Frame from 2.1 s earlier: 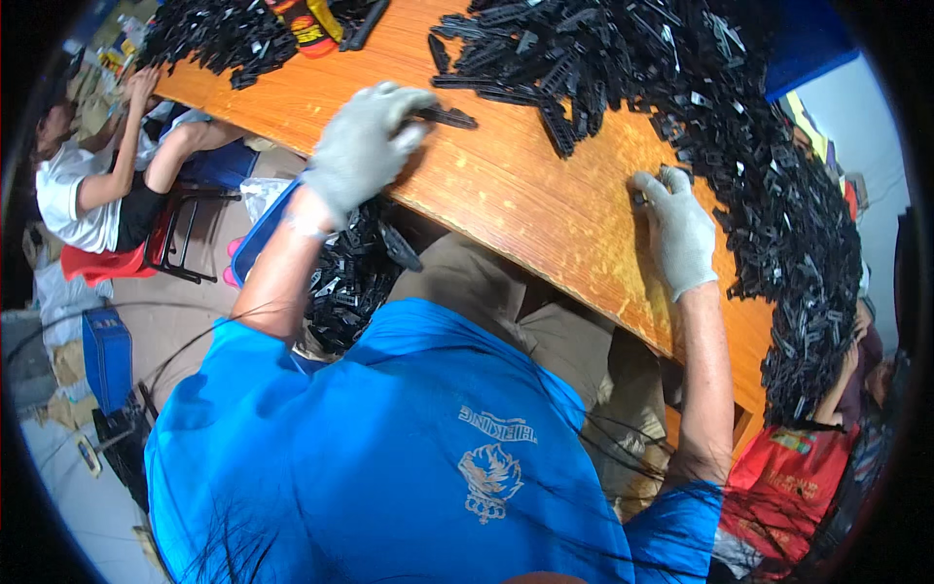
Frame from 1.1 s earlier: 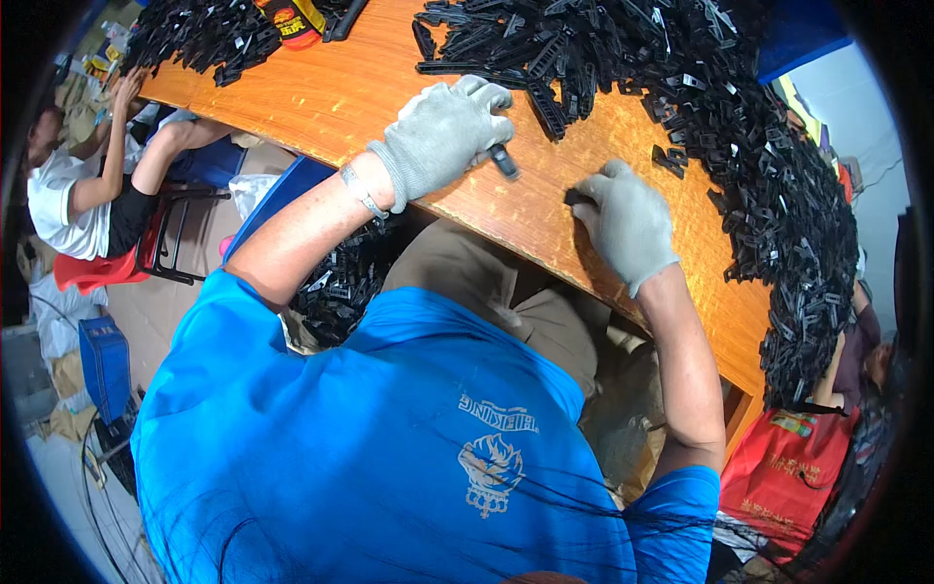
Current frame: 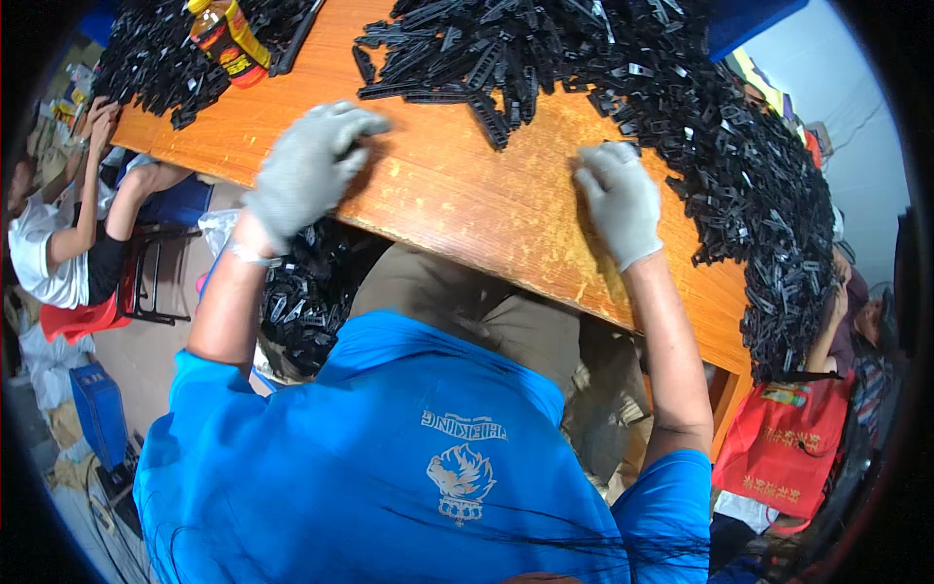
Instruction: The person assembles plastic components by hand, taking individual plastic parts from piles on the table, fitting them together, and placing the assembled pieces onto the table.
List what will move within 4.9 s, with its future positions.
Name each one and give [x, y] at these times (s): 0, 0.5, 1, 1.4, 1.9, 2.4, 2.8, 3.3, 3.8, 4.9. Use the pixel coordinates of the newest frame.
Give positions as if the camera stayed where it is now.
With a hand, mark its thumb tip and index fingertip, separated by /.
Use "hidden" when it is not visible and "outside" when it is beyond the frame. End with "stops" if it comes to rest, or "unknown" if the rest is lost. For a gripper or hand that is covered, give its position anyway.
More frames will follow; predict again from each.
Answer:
long black plastic clip body: [490, 123] [498, 135] [479, 156] [480, 153] [482, 176] [364, 200] hidden hidden hidden hidden
small black plastic clip lever: [594, 152] [582, 151] [539, 197] [539, 214] [503, 175] hidden hidden hidden hidden hidden
long black plastic clip body: hidden hidden [490, 113] [490, 113] [490, 113] [490, 113] [494, 120] [485, 155] [473, 163] hidden
small black plastic clip lever: hidden hidden [613, 170] [613, 170] [613, 170] [613, 170] [602, 165] [557, 191] [503, 163] hidden
long black plastic clip body: hidden hidden hidden hidden hidden hidden hidden [377, 106] [377, 106] [389, 133]
left hand: [360, 154]/[378, 126] [478, 134]/[489, 118] [469, 147]/[469, 143] [461, 175]/[457, 149] [464, 183]/[462, 168] [340, 197]/[355, 175] [474, 114]/[476, 112] [466, 169]/[462, 159] [462, 168]/[456, 156] [392, 134]/[394, 111]
right hand: [582, 173]/[579, 158] [576, 162]/[582, 150] [528, 209]/[539, 189] [538, 229]/[531, 201] [504, 189]/[505, 176] [515, 185]/[516, 164] [598, 170]/[596, 152] [553, 202]/[557, 192] [507, 175]/[506, 162] [615, 162]/[612, 147]

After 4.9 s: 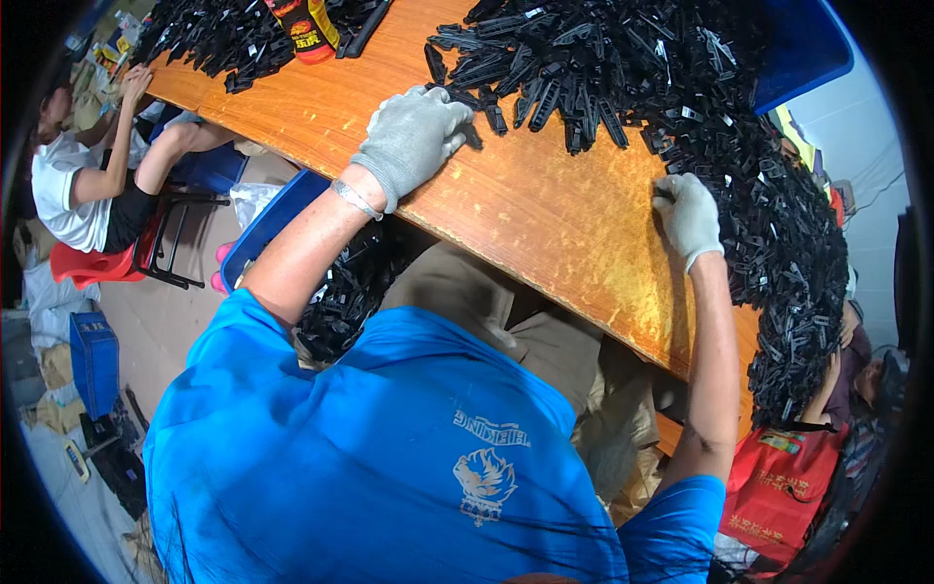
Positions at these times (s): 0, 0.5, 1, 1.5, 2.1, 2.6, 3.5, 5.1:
long black plastic clip body: [470, 136] [508, 167] [518, 191] [519, 181] hidden hidden hidden hidden
small black plastic clip lever: [661, 193] [584, 211] [545, 197] [529, 187] hidden hidden hidden hidden
long black plastic clip body: [493, 115] [493, 115] [493, 115] [493, 115] [493, 115] [521, 169] [529, 190] hidden
small black plastic clip lever: hidden hidden hidden hidden hidden [622, 191] [622, 191] [594, 176]
long black plastic clip body: [466, 97] [466, 97] [466, 97] [466, 97] [466, 97] [466, 97] [466, 97] [438, 108]
left hand: [460, 136]/[465, 114] [496, 188]/[488, 165] [497, 200]/[500, 180] [509, 197]/[505, 186] [440, 132]/[467, 109] [507, 172]/[515, 155] [537, 233]/[548, 212] [447, 132]/[434, 88]
right hand: [660, 201]/[659, 186] [583, 224]/[592, 211] [545, 211]/[551, 203] [535, 197]/[543, 199] [682, 181]/[679, 163] [644, 195]/[645, 170] [551, 231]/[554, 222] [597, 187]/[598, 172]

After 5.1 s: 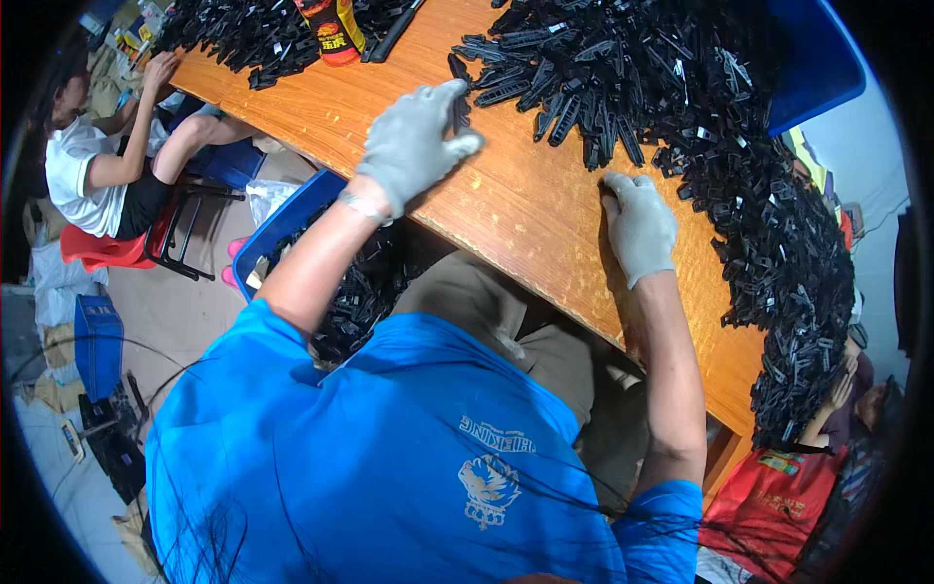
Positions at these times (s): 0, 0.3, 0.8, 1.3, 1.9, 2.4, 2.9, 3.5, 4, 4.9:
small black plastic clip lever: [607, 187] [602, 213] [543, 191] [511, 176] hidden hidden hidden hidden hidden hidden
long black plastic clip body: [460, 114] [461, 122] [516, 182] [506, 167] hidden hidden hidden hidden hidden hidden
long black plastic clip body: hidden hidden [562, 116] [562, 116] [562, 116] [553, 123] [557, 206] [560, 194] [441, 179] [441, 179]
small black plastic clip lever: hidden hidden hidden hidden hidden [644, 197] [602, 229] [567, 206] hidden hidden
long black plastic clip body: hidden hidden hidden hidden hidden [569, 132] [569, 132] [569, 132] [569, 132] [559, 177]
left hand: [467, 137]/[455, 94] [452, 141]/[454, 112] [498, 190]/[505, 169] [496, 183]/[494, 168] [541, 126]/[529, 101] [540, 133]/[524, 124] [532, 204]/[532, 188] [533, 206]/[531, 194] [447, 174]/[473, 150] [545, 173]/[548, 161]
right hand: [610, 197]/[611, 183] [614, 227]/[607, 211] [542, 206]/[545, 188] [514, 188]/[515, 177] [670, 173]/[671, 161] [640, 204]/[649, 199] [603, 236]/[606, 224] [563, 220]/[569, 205] [623, 189]/[621, 179] [635, 211]/[640, 194]

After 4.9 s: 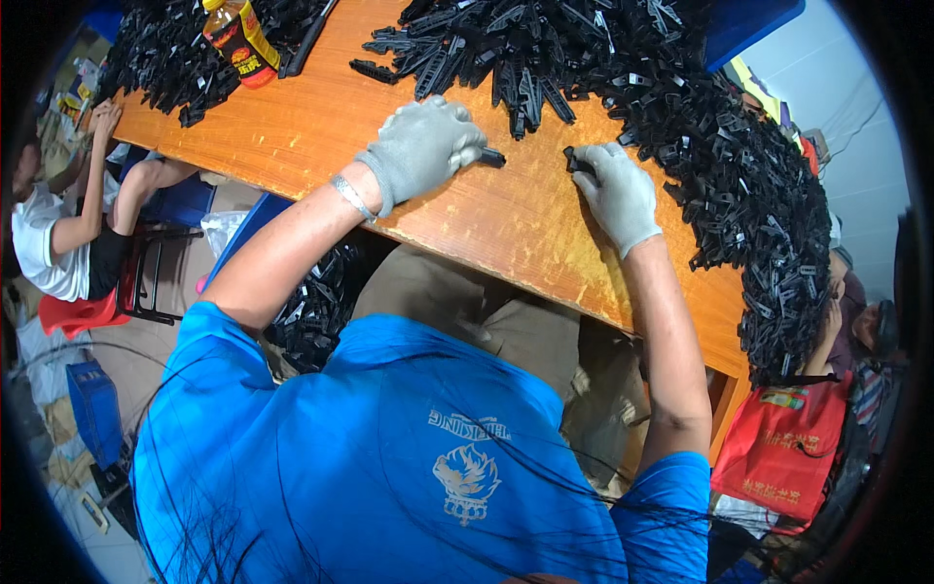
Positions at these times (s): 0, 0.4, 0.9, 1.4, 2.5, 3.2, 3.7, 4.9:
long black plastic clip body: [487, 156] [478, 159] [466, 154] [452, 210] stops
small black plastic clip lever: [574, 159] [513, 162] [478, 155] hidden hidden hidden hidden hidden
long black plastic clip body: hidden hidden hidden hidden [457, 147] [467, 156] [462, 189] [462, 189]
small black plastic clip lever: hidden [576, 151] [576, 151] [578, 149] [510, 192] [480, 154] hidden hidden
long black plastic clip body: hidden hidden hidden hidden [465, 95] [465, 95] [472, 103] [501, 155]
left hand: [474, 155]/[475, 143] [457, 164]/[455, 148] [456, 162]/[452, 154] [438, 98]/[419, 79] [440, 153]/[438, 139] [457, 166]/[444, 155] [450, 107]/[459, 87] [479, 160]/[488, 141]
right hand: [577, 175]/[580, 157] [514, 170]/[517, 151] [477, 167]/[480, 158] [569, 158]/[579, 141] [517, 205]/[519, 192] [474, 171]/[478, 163] [632, 138]/[622, 124] [614, 191]/[616, 170]

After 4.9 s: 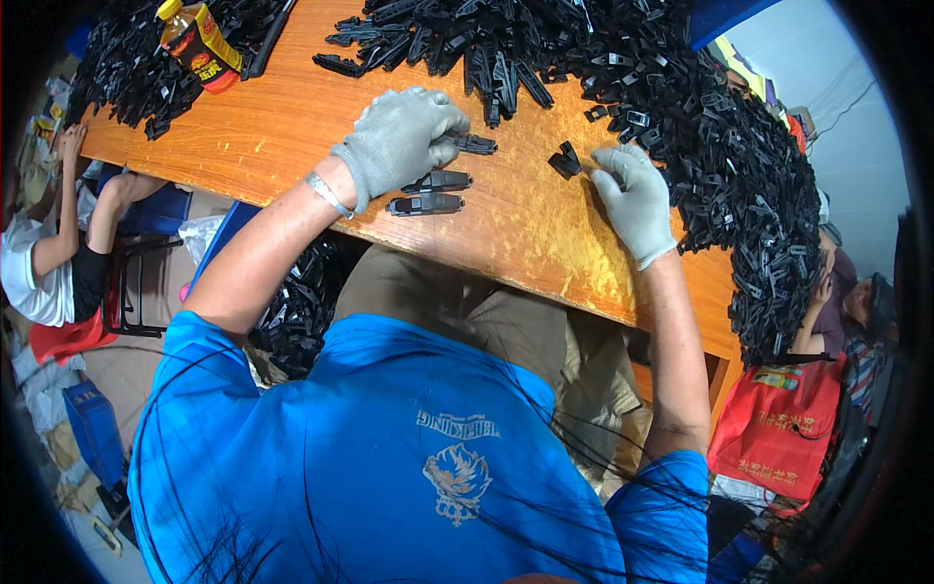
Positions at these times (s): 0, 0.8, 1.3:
small black plastic clip lever: [563, 162] [572, 158] [583, 148]
right hand: [595, 175]/[596, 153] [578, 172]/[577, 153] [577, 159]/[585, 143]

